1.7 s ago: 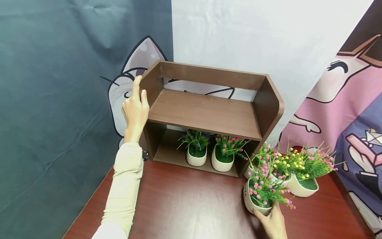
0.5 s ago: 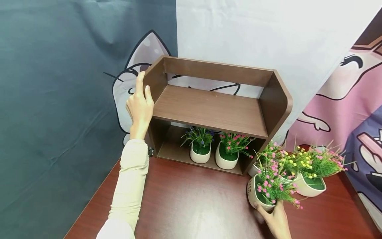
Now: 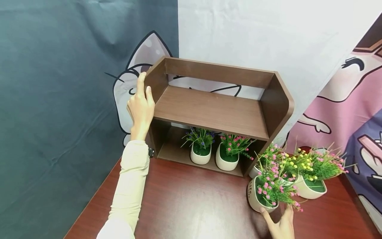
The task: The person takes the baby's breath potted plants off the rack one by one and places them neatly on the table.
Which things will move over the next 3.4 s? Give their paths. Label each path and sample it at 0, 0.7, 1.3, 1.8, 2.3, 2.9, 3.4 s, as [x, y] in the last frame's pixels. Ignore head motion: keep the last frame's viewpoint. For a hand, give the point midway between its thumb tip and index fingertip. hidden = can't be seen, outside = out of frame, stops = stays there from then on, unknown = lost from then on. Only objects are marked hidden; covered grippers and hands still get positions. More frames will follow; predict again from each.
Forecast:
right hand: [277, 205] [254, 229] [218, 207] [203, 173] [202, 162] [202, 153] unknown

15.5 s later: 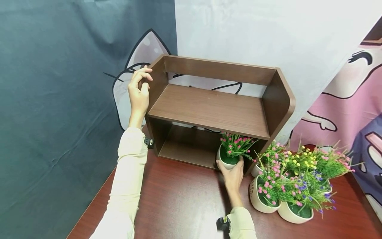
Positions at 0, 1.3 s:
white pot with deep pink flowers: [230, 152] [229, 163]
right hand: [230, 159] [229, 171]

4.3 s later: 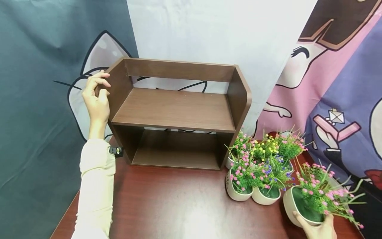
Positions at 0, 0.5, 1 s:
white pot with deep pink flowers: [310, 201] [302, 192] [298, 192]
right hand: [313, 216] [303, 202] [298, 197]

